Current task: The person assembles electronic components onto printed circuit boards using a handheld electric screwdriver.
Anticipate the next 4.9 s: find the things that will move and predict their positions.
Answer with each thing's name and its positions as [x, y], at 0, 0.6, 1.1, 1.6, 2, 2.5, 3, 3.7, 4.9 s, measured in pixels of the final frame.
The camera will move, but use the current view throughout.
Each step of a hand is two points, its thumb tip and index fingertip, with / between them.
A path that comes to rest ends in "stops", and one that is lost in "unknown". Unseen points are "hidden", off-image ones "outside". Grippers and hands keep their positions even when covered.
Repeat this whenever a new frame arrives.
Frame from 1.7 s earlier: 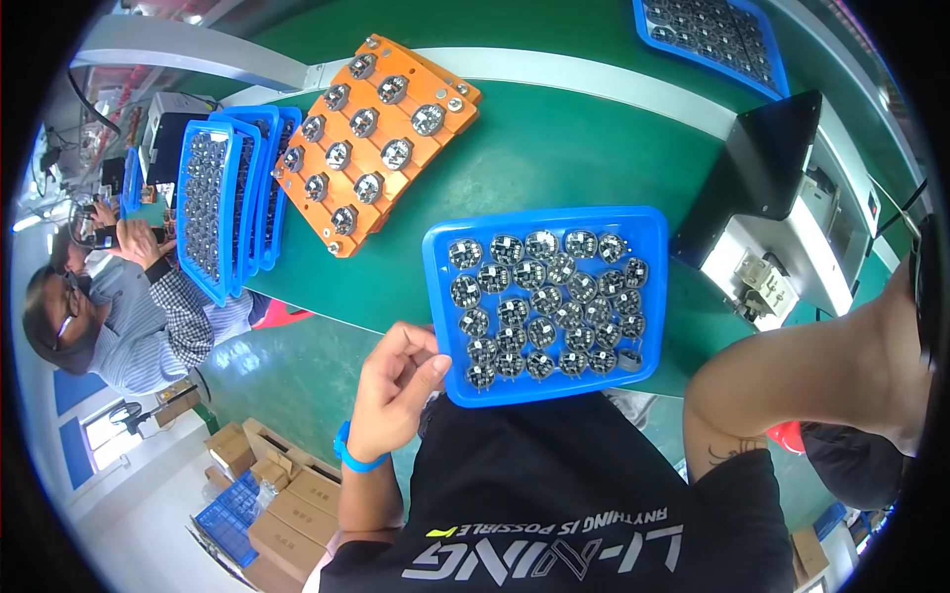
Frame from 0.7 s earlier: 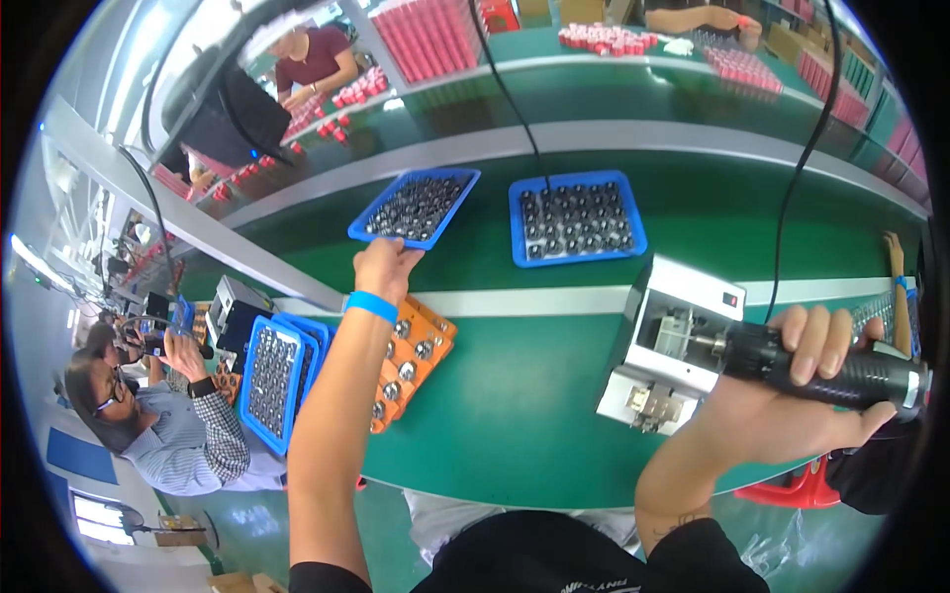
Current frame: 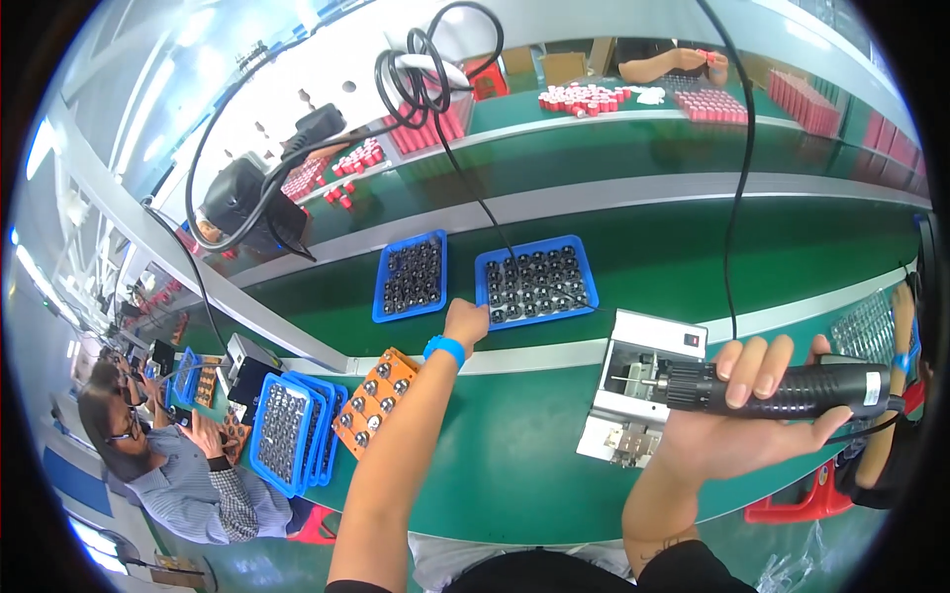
blue tray of circuit boards with white insert: [536, 283] [521, 283] [434, 413] [489, 496] [499, 480] stops
black electric screwdriver: [775, 388] [780, 385] [773, 384] [736, 351] [758, 412] [696, 456] [667, 450] [683, 443] [650, 484]
left hand: [483, 308]/[480, 314] [468, 309]/[479, 305] [364, 469]/[370, 455] [427, 539]/[428, 528] [430, 517]/[432, 509] [514, 546]/[503, 530] [544, 532]/[530, 512] [542, 524]/[534, 508] [544, 519]/[539, 515]
right hand: [841, 411]/[818, 329] [844, 407]/[820, 328] [845, 409]/[817, 319] [791, 360]/[772, 289] [826, 460]/[799, 315] [704, 511]/[712, 392] [673, 493]/[670, 398] [680, 481]/[689, 393] [671, 526]/[663, 429]

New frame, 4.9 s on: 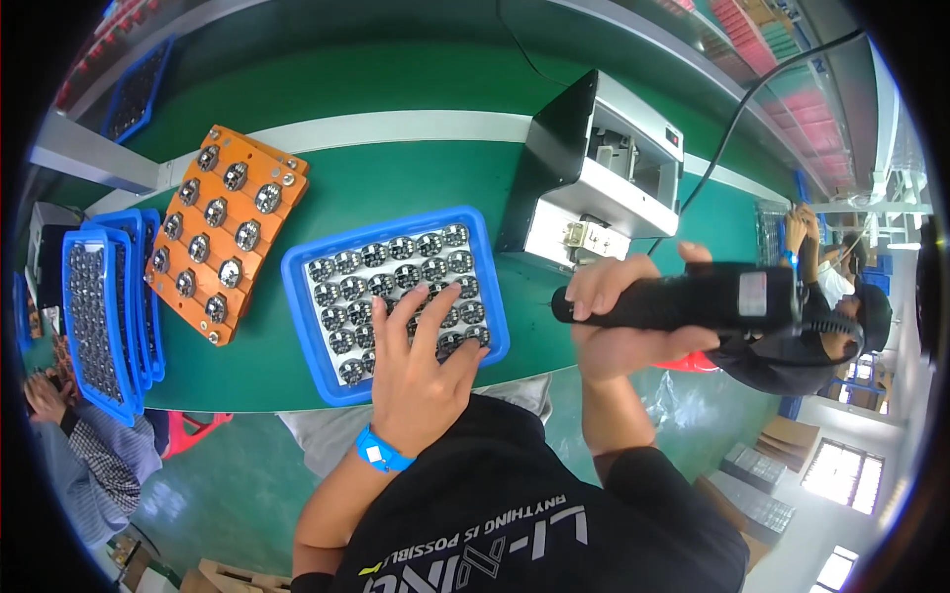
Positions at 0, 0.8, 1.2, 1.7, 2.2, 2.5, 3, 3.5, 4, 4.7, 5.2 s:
black electric screwdriver: [680, 299] [696, 256] [722, 268] [632, 371] [604, 373] [601, 384] [767, 290] [724, 283] [676, 249] [618, 374] [594, 366]
right hand: [727, 351]/[684, 231] [741, 305]/[688, 206] [779, 318]/[740, 208] [679, 423]/[657, 295] [622, 440]/[621, 309] [621, 453]/[629, 326] [786, 385]/[758, 236] [781, 350]/[753, 217] [740, 298]/[669, 198] [635, 452]/[635, 318] [572, 419]/[586, 322]

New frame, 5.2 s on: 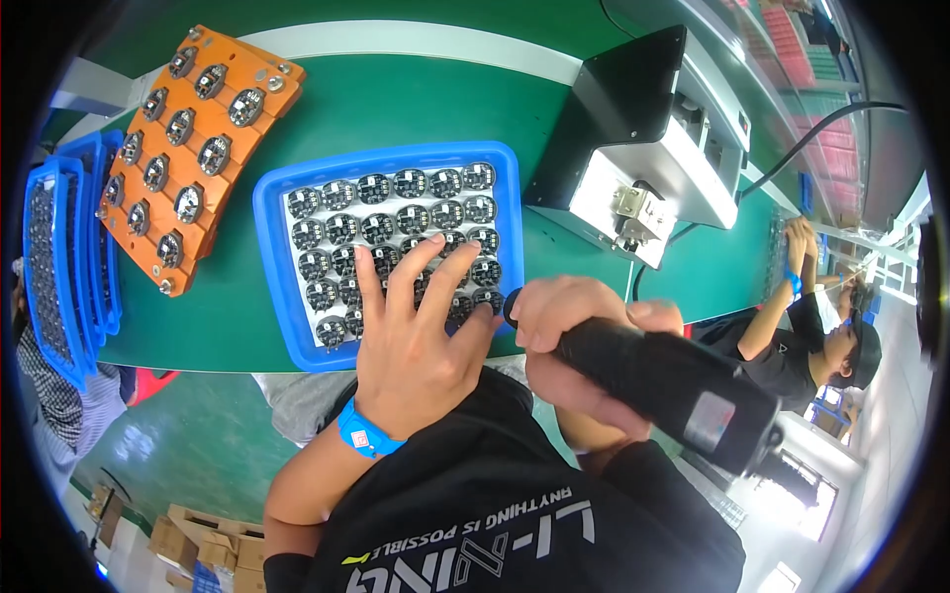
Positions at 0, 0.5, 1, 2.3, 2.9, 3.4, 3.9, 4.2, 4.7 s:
black electric screwdriver: [646, 371] [653, 346] [800, 330] [681, 342] [656, 337] [643, 354] [673, 348] [784, 323] [780, 267]
left hand: [474, 328]/[479, 318] [475, 325]/[476, 321] [478, 320]/[480, 316] [483, 340]/[475, 314] [476, 330]/[473, 312] [473, 324]/[470, 308] [480, 322]/[474, 304] [467, 348]/[454, 326] [462, 330]/[443, 319]
right hand: [606, 425]/[648, 317] [637, 413]/[628, 254] [818, 421]/[852, 275] [717, 419]/[683, 268] [684, 416]/[636, 265] [642, 418]/[603, 271] [685, 426]/[674, 245] [815, 412]/[836, 273] [822, 345]/[803, 202]

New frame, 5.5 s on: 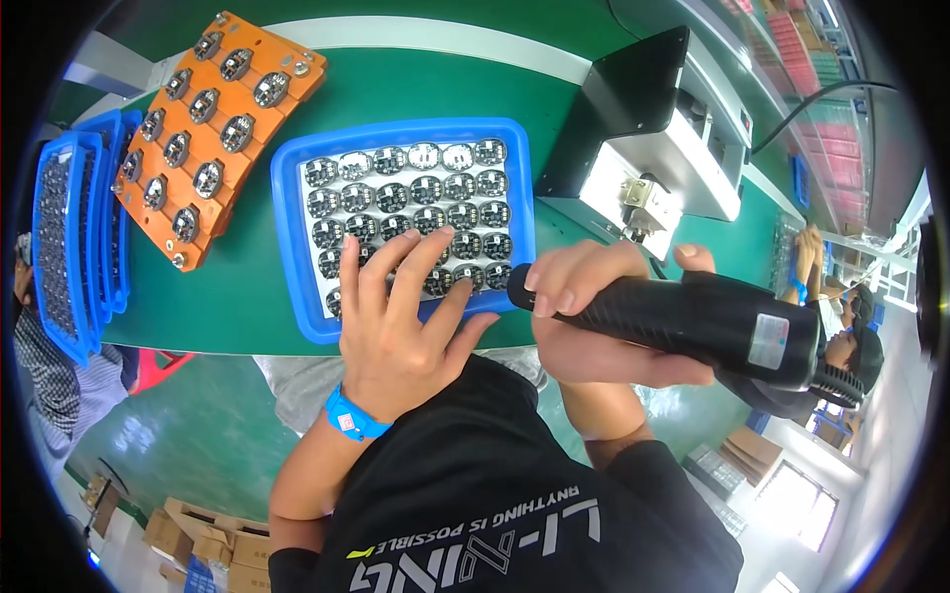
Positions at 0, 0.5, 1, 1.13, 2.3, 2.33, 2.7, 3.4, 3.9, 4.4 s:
black electric screwdriver: [668, 316] [631, 348] [636, 320] [633, 302] [659, 307] [659, 308] [659, 310] [659, 303] [692, 314] [770, 324]
left hand: [475, 315]/[460, 289] [468, 304]/[460, 294] [466, 305]/[456, 297] [467, 303]/[458, 295] [485, 306]/[486, 285] [483, 306]/[485, 285] [484, 302]/[486, 283] [486, 297]/[484, 285] [505, 310]/[484, 282] [460, 304]/[463, 283]
right hand: [713, 398]/[697, 232] [638, 349]/[587, 311] [625, 380]/[574, 225] [624, 396]/[579, 203] [699, 377]/[668, 224] [700, 379]/[670, 225] [690, 389]/[657, 230] [662, 385]/[621, 221] [733, 395]/[728, 227] [801, 404]/[816, 258]

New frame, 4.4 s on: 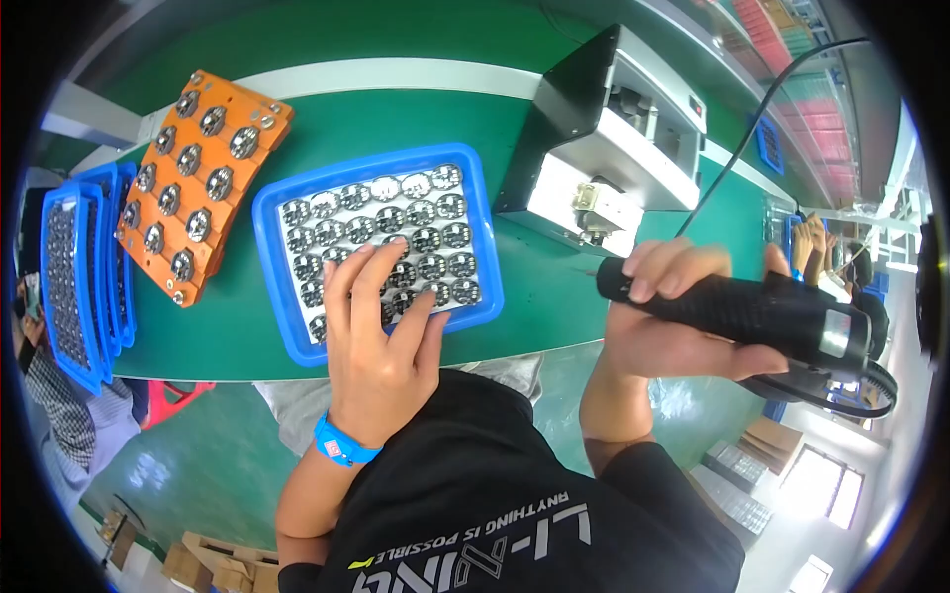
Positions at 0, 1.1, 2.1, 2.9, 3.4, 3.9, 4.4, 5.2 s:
black electric screwdriver: [735, 308] [614, 308] [555, 277] [758, 263] [759, 241] [645, 325] [611, 324] [712, 304]
left hand: [432, 321]/[429, 301] [432, 345]/[422, 312] [437, 339]/[429, 311] [423, 341]/[412, 334] [441, 340]/[438, 326] [459, 299]/[455, 287] [456, 296]/[452, 290] [458, 293]/[451, 282]
right hand: [779, 386]/[777, 232] [686, 388]/[613, 218] [532, 362]/[488, 216] [806, 350]/[795, 184] [798, 311]/[741, 164] [668, 411]/[655, 253] [621, 414]/[615, 257] [749, 361]/[727, 222]

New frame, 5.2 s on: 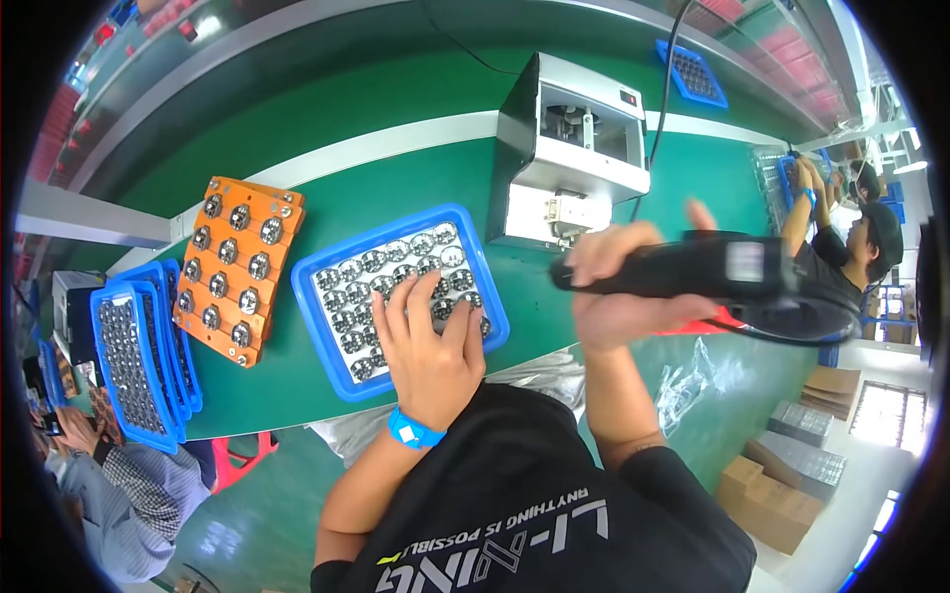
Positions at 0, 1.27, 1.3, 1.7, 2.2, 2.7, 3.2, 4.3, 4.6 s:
black electric screwdriver: [675, 270] [580, 271] [580, 273] [536, 302] [671, 265] [703, 203] [614, 261] [608, 234] [710, 215]
left hand: [472, 316]/[464, 308] [475, 327]/[460, 306] [474, 327]/[460, 307] [457, 325]/[458, 310] [469, 320]/[462, 308] [451, 287]/[446, 250] [448, 314]/[455, 288] stops
right hand: [719, 310]/[675, 193] [605, 312]/[541, 227] [603, 314]/[539, 228] [487, 352]/[478, 261] [713, 330]/[649, 181] [734, 257]/[654, 154] [660, 322]/[582, 208] [630, 293]/[586, 159] [750, 261]/[682, 151]

